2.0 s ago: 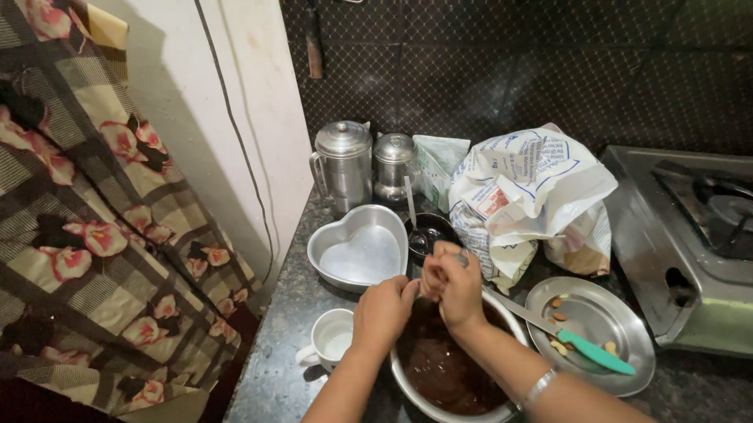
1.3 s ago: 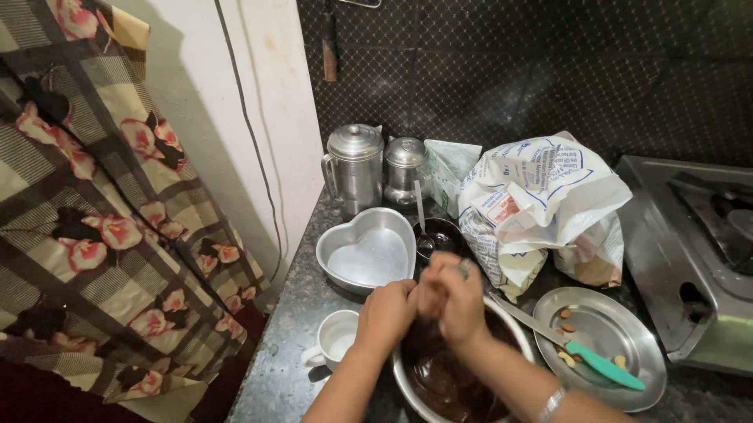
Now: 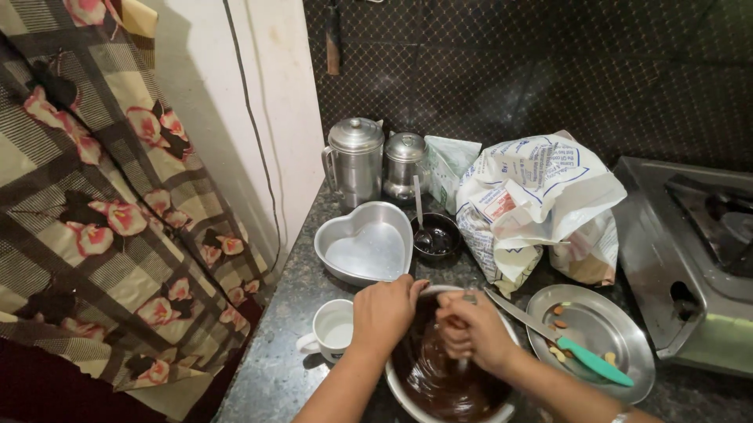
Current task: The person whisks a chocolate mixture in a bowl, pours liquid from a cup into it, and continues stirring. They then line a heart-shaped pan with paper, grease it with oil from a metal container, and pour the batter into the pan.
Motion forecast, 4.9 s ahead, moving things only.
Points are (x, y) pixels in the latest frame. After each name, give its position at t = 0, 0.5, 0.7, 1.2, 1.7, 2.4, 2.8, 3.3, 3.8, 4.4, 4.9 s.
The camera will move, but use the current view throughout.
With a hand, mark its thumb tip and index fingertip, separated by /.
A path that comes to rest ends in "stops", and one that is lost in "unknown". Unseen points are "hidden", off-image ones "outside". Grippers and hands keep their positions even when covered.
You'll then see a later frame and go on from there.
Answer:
metal wire whisk: (466, 329) (514, 265) (485, 275) (505, 305) (502, 332) (483, 284) (496, 332) (475, 345) (458, 318) (480, 339) (475, 342)
steel bowl of chocolate batter: (451, 358) (452, 355) (452, 356) (453, 355) (452, 351) (453, 354) (454, 351) (460, 353) (458, 343) stops
left hand: (423, 281)/(405, 294) (422, 281)/(403, 295) (422, 281)/(406, 296) (422, 282)/(409, 297) (419, 281)/(407, 298) (418, 280)/(407, 296) (415, 277)/(403, 294) (405, 276)/(397, 291) (400, 276)/(392, 285) (400, 276)/(391, 274) (395, 289)/(392, 268)
right hand: (444, 301)/(459, 314) (559, 189)/(588, 219) (491, 231)/(509, 253) (488, 286)/(493, 298) (489, 320)/(501, 332) (470, 260)/(480, 275) (486, 323)/(481, 318) (454, 330)/(478, 342) (437, 309)/(453, 321) (457, 341)/(479, 344) (456, 338)/(476, 347)

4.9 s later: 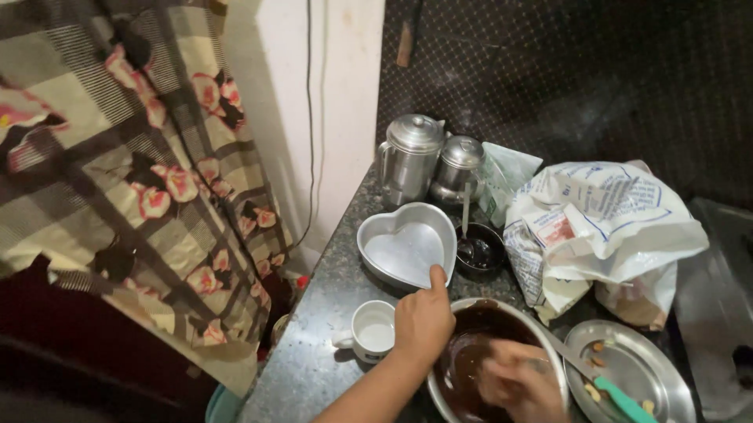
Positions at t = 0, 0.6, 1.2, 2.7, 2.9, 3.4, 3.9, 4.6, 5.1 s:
metal wire whisk: (520, 374) (558, 394) (574, 375) (577, 354) (613, 353) (555, 359) (511, 366) (542, 346) (535, 339)
steel bowl of chocolate batter: (494, 367) (501, 386) (498, 389) (503, 391) (502, 396) (501, 394) (492, 387) (502, 392) (505, 393)
left hand: (437, 302)/(437, 280) (446, 310)/(446, 291) (449, 306)/(452, 292) (445, 309)/(449, 294) (451, 303)/(445, 293) (457, 312)/(441, 309) (442, 323)/(451, 311) (439, 332)/(459, 315) (441, 336)/(464, 318)
right hand: (500, 366)/(520, 378) (551, 380)/(554, 395) (559, 353)/(571, 372) (615, 305)/(630, 337) (683, 297)/(702, 337) (536, 321)/(539, 343) (485, 354)/(474, 367) (523, 343)/(528, 353) (506, 331)/(503, 333)

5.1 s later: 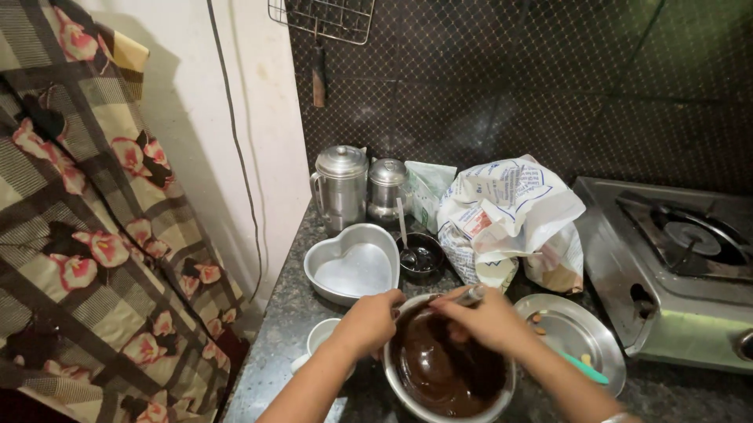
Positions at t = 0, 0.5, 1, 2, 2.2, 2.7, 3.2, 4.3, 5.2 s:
metal wire whisk: (464, 305) (457, 321) (449, 328) (458, 333) (489, 331) (485, 317) (492, 321) (488, 324) hidden
left hand: (386, 324)/(405, 304) (385, 321)/(401, 303) (387, 321)/(399, 304) (385, 320)/(395, 303) (382, 326)/(395, 311) (383, 326)/(399, 309) (392, 294)/(377, 274) (413, 273)/(402, 258) (438, 94)/(427, 67)
right hand: (440, 304)/(438, 309) (435, 325)/(424, 329) (426, 334)/(416, 339) (438, 341)/(426, 340) (483, 335)/(474, 345) (476, 312)/(469, 309) (530, 303)/(522, 319) (516, 361)/(512, 344) (496, 116)/(486, 69)

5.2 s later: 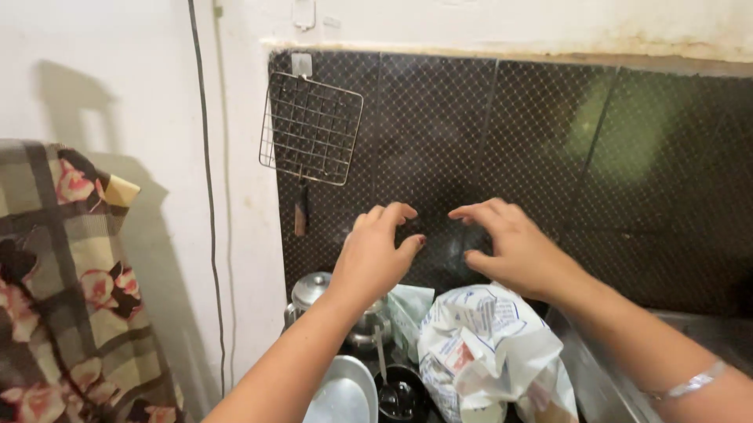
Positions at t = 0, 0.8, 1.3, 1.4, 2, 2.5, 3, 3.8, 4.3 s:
green-printed popcorn paper sheet: (409, 313) (407, 296) (408, 276) (409, 282) (422, 305) (410, 307) (420, 329) (449, 293) (472, 293)
left hand: (419, 241)/(409, 216) (386, 288)/(378, 280) (393, 279)/(363, 273) (388, 291)/(373, 281) (373, 306)/(390, 314) (334, 289)/(359, 284) (336, 292)/(364, 292) (391, 250)/(341, 241) (351, 231)/(354, 229)
right hand: (472, 258)/(459, 217) (416, 300)/(430, 268) (449, 285)/(447, 240) (453, 303)/(445, 252) (479, 310)/(475, 254) (467, 300)/(476, 250) (464, 275)/(497, 225) (467, 234)/(476, 181) (545, 219)/(578, 145)

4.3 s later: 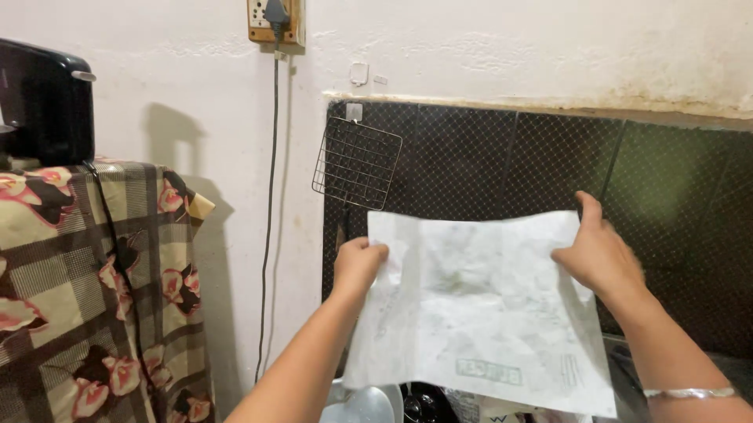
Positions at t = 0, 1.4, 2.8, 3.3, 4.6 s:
green-printed popcorn paper sheet: (482, 308) (476, 289) (477, 353) (479, 352) (505, 286)
left hand: (384, 252)/(386, 251) (471, 227)/(461, 225) (430, 304)/(430, 304) (433, 289)/(433, 290) (300, 251)/(292, 259)
right hand: (550, 252)/(578, 190) (474, 231)/(476, 170) (442, 302)/(434, 252) (440, 291)/(432, 250) (543, 236)/(544, 190)

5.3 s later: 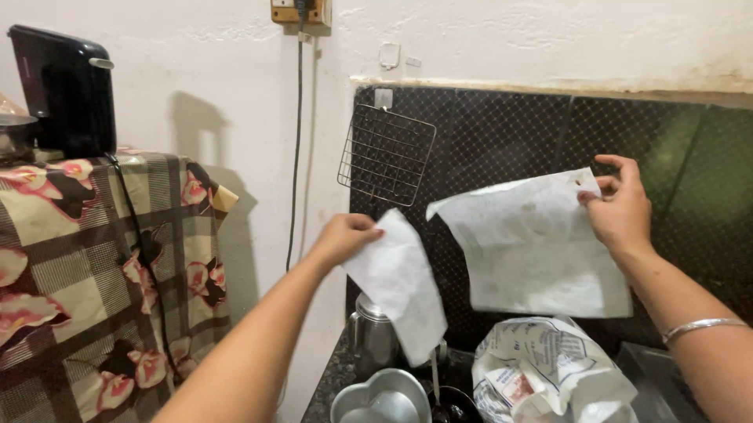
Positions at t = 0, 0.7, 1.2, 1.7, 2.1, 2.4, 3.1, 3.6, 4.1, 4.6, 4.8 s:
green-printed popcorn paper sheet: (535, 247) (523, 228) (516, 241) (493, 290) (502, 291) (483, 214) (468, 318) (470, 324) (475, 337) (488, 369) (488, 369)
white paper strip: (402, 282) (480, 298) (463, 290) (458, 294) (435, 306) (418, 241) (418, 278) (467, 330) (485, 378) (498, 389) (506, 405)
left hand: (379, 235)/(376, 236) (448, 236)/(442, 232) (460, 230)/(455, 223) (489, 248)/(485, 238) (460, 237)/(460, 228) (411, 204)/(407, 205) (396, 254)/(399, 261) (442, 286)/(443, 294) (465, 374)/(464, 364) (446, 389)/(440, 374) (432, 378)/(431, 360)
right hand: (581, 194)/(600, 160) (659, 204)/(650, 193) (671, 216)/(645, 198) (536, 261)/(531, 214) (530, 276)/(526, 233) (534, 253)/(529, 230) (475, 363)/(466, 330) (489, 324)/(479, 271) (506, 361)/(530, 316) (520, 389)/(527, 342) (542, 369)/(545, 323)

